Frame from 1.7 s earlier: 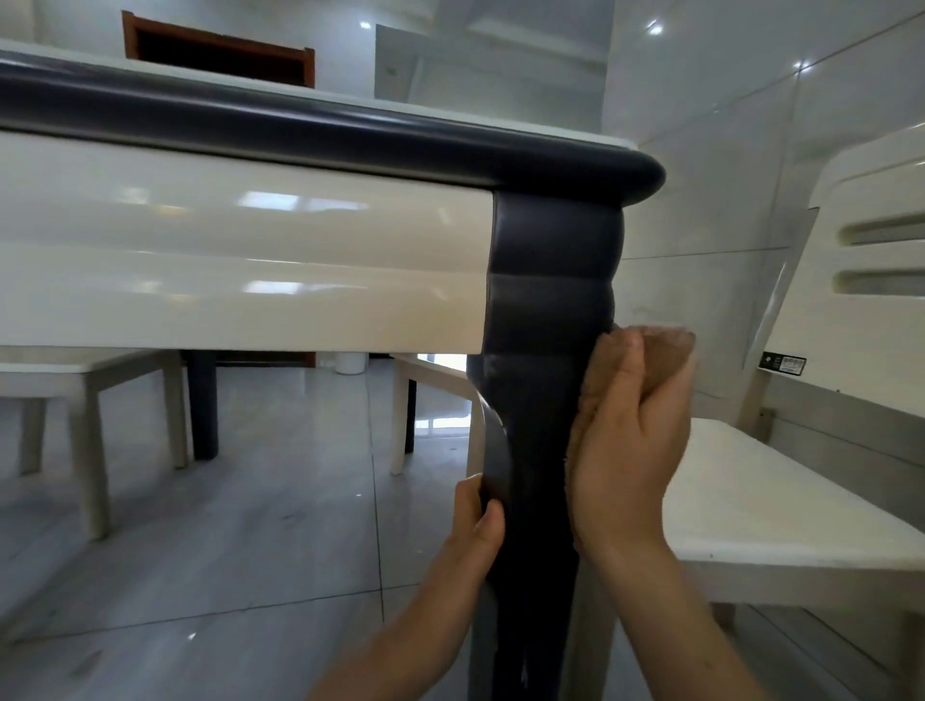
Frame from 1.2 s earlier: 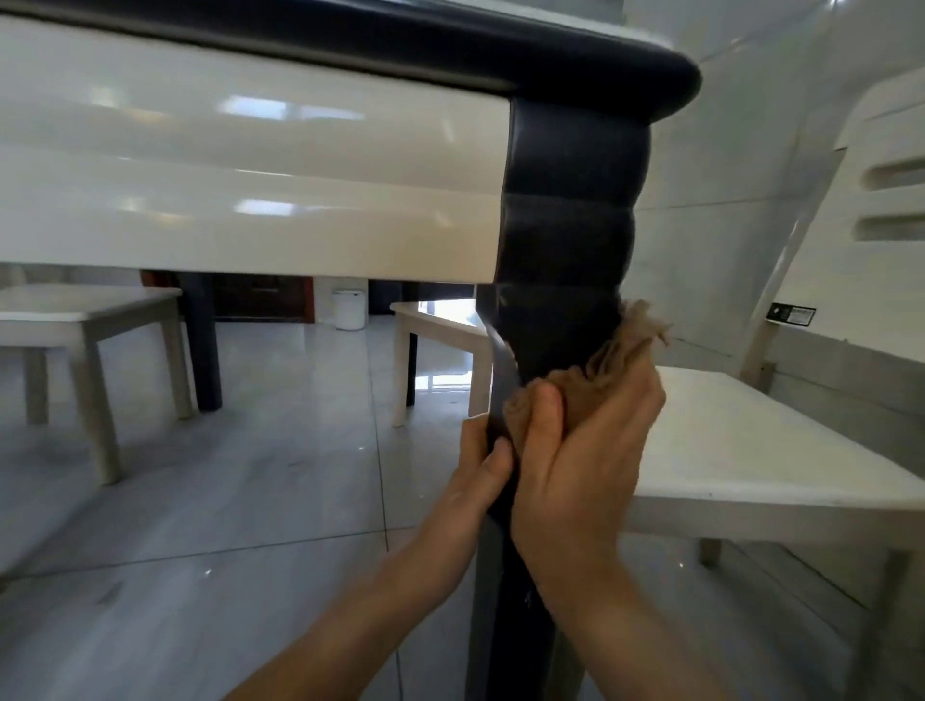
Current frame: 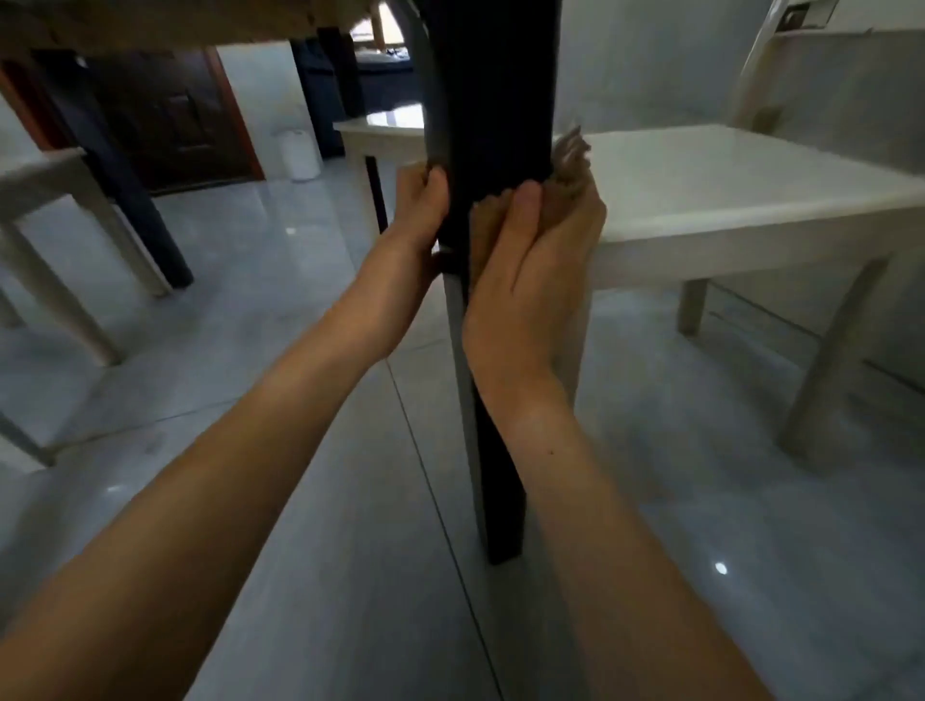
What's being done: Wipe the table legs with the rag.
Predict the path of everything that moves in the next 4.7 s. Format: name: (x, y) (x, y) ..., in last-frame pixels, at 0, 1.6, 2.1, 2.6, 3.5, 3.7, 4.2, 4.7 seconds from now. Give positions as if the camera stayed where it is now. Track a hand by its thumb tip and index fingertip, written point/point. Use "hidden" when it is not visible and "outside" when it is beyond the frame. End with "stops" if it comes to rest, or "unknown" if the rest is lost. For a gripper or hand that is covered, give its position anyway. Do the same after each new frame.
brown rag: (532, 210) outside outside outside (536, 344) (532, 370) hidden hidden
left hand: (441, 172)/(467, 165) (477, 207)/(479, 221) (453, 201)/(461, 221) (444, 210)/(464, 201) (443, 197)/(470, 213) (444, 208)/(469, 194) unknown
right hand: (535, 180)/(559, 159) outside outside outside (535, 316)/(545, 296) (536, 333)/(532, 341) unknown

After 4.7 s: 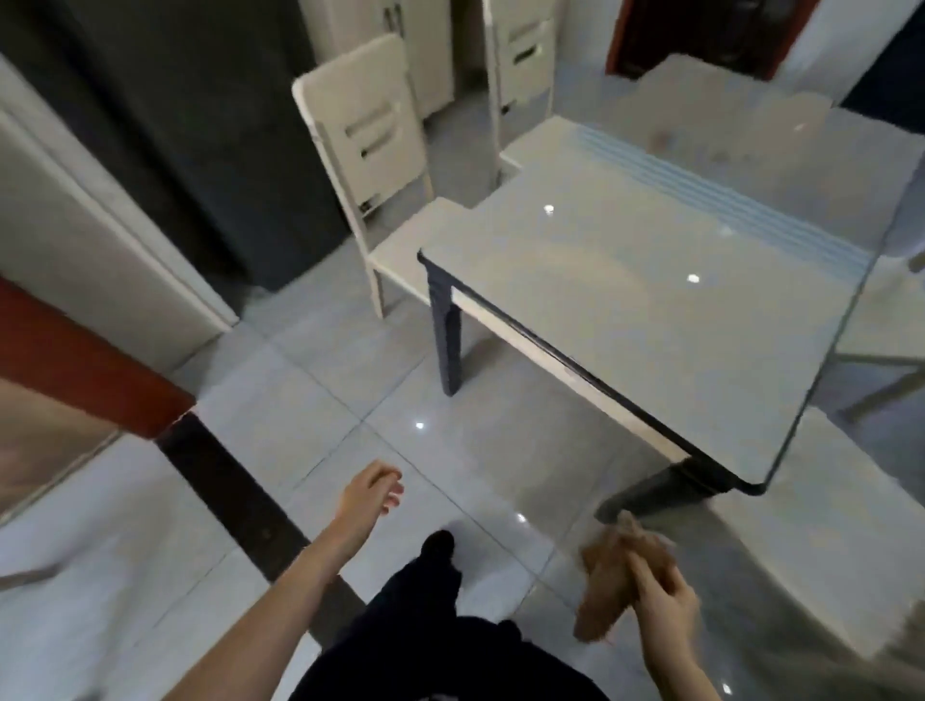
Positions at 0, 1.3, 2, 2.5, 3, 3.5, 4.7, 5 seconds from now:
brown rag: (619, 571) (329, 303) (227, 175) (248, 156) (277, 93) (338, 47) outside outside
left hand: (392, 479)/(402, 483) (112, 386)/(124, 384) (50, 232)/(55, 230) (142, 135)/(144, 132) (188, 94)/(192, 93) (263, 66)/(267, 67) outside outside
right hand: (623, 560)/(625, 546) (326, 297)/(333, 299) (229, 174)/(233, 178) (246, 156)/(252, 154) (278, 96)/(279, 88) (337, 44)/(344, 47) outside outside

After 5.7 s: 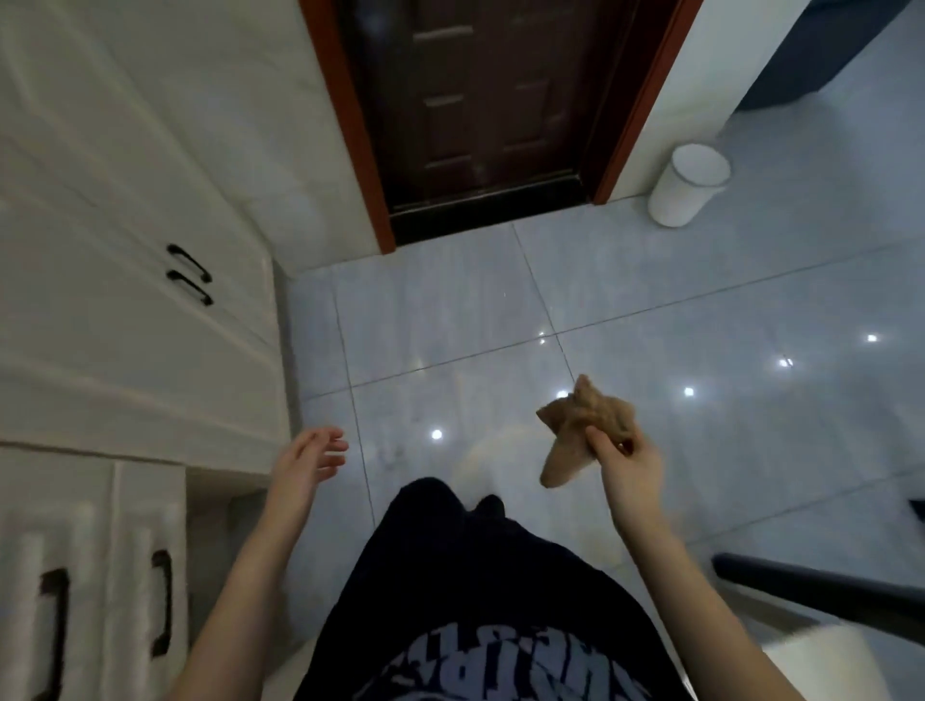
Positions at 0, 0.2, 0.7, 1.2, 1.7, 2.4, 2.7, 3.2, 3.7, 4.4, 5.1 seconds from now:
brown rag: (582, 425) (589, 337) (682, 253) (809, 268) outside outside outside outside outside outside outside
left hand: (324, 434)/(343, 440) (349, 363)/(365, 370) (499, 168)/(507, 176) (679, 138)/(687, 142) (798, 104)/(803, 110) outside outside outside outside outside outside
right hand: (591, 432)/(590, 423) (597, 345)/(597, 338) (687, 255)/(691, 258) (816, 267)/(819, 274) outside outside outside outside outside outside outside

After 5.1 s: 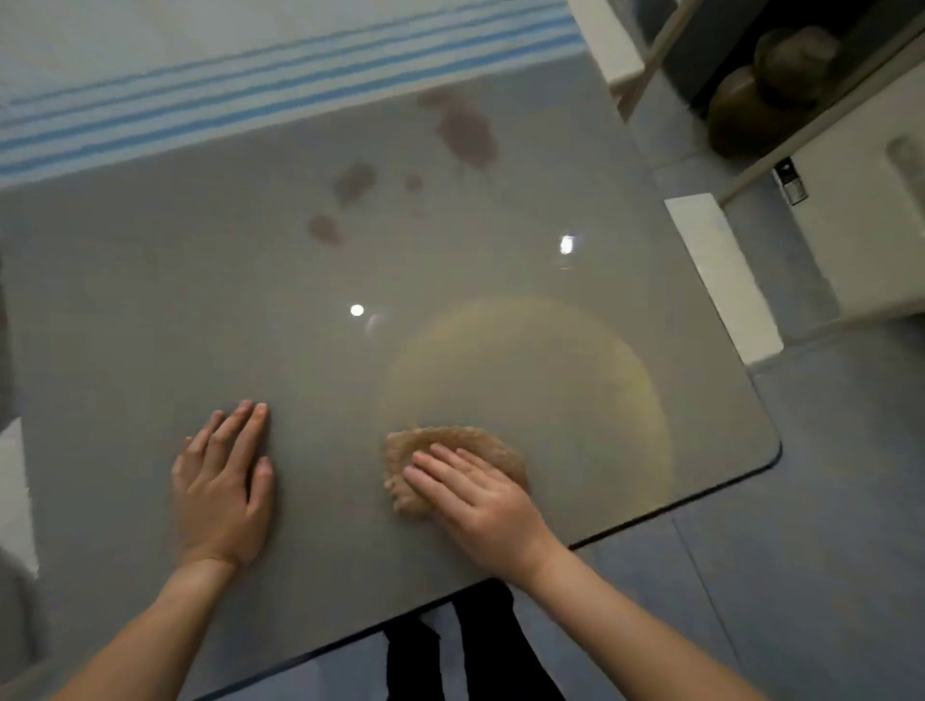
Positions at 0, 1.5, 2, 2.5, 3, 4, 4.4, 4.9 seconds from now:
brown rag: (449, 464) (396, 397) (370, 138) (569, 139) (375, 410) (195, 280) (84, 213) (418, 79)
left hand: (264, 458)/(258, 412) (269, 470)/(271, 417) (261, 451)/(273, 420) (268, 449)/(287, 424) (267, 449)/(271, 407) (286, 468)/(275, 411) (273, 469)/(268, 415) (280, 469)/(273, 414)
right hand: (434, 498)/(412, 468) (393, 441)/(360, 418) (340, 160)/(340, 131) (536, 134)/(546, 105) (372, 463)/(331, 440) (207, 324)/(166, 307) (58, 255)/(41, 227) (384, 83)/(402, 60)

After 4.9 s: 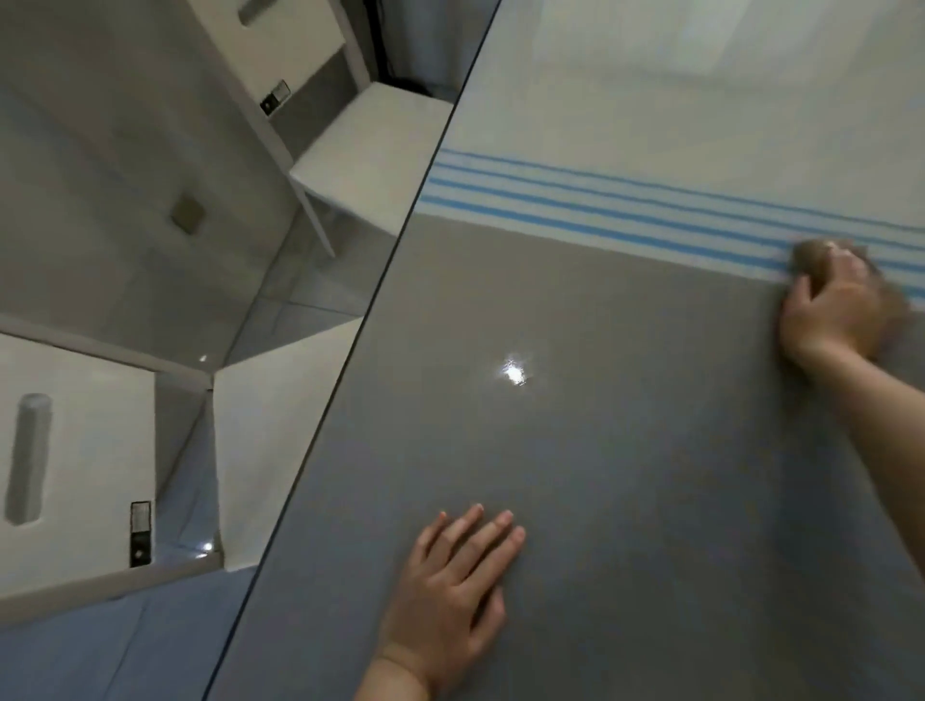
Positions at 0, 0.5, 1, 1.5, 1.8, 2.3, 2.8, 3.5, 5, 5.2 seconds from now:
brown rag: (847, 282) outside (824, 507) outside outside (580, 338) (432, 341) (405, 652) (462, 679) outside
left hand: (498, 595)/(524, 534) (486, 574)/(511, 519) (501, 579)/(522, 522) (465, 609)/(491, 542) (306, 607)/(316, 545) stops
right hand: (808, 272)/(829, 252) outside (765, 501)/(786, 453) outside/(610, 672) outside/(369, 699) (537, 330)/(556, 298) (418, 371)/(411, 341) outside/(351, 641) (412, 679)/(433, 629) outside/(402, 671)

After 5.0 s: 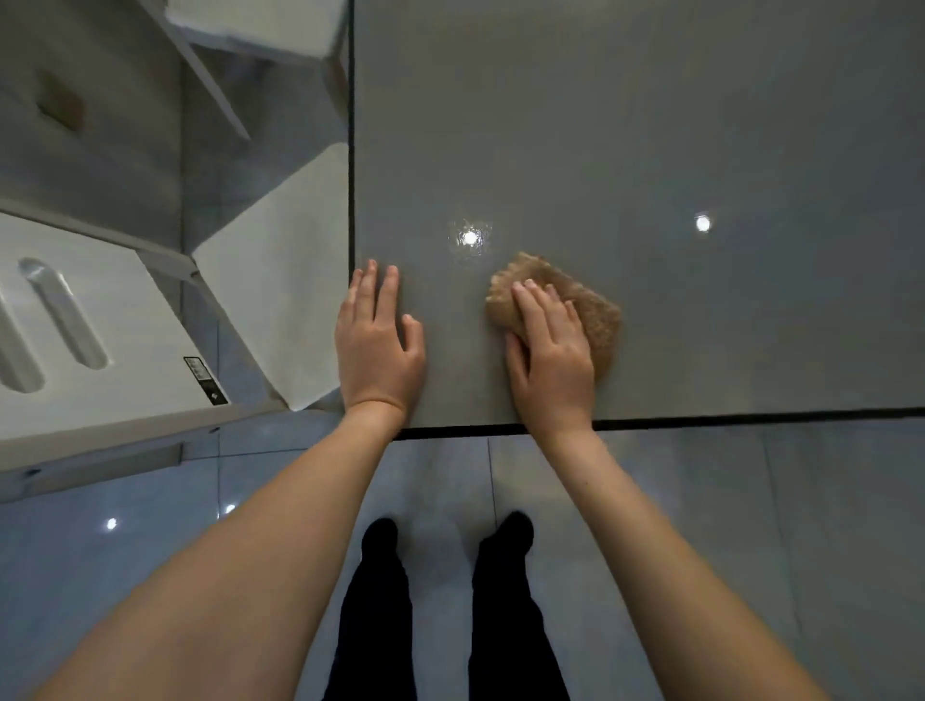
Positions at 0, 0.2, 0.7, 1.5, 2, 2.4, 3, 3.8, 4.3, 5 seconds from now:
brown rag: (556, 311) (538, 351) (514, 415) (476, 463) (455, 415) (430, 429) (425, 431) (433, 422) (418, 423) (427, 423)
left hand: (402, 315)/(389, 271) (404, 317)/(391, 272) (400, 329)/(392, 277) (373, 400)/(386, 378) (391, 416)/(412, 394) (402, 408)/(409, 388) (398, 421)/(411, 386) stops
right hand: (515, 331)/(521, 288) (502, 365)/(508, 321) (484, 399)/(487, 361) (507, 457)/(495, 445) (465, 413)/(453, 407) (413, 420)/(432, 423) (433, 417)/(431, 433) (437, 409)/(433, 415) (408, 420)/(416, 417) (419, 426)/(439, 427)

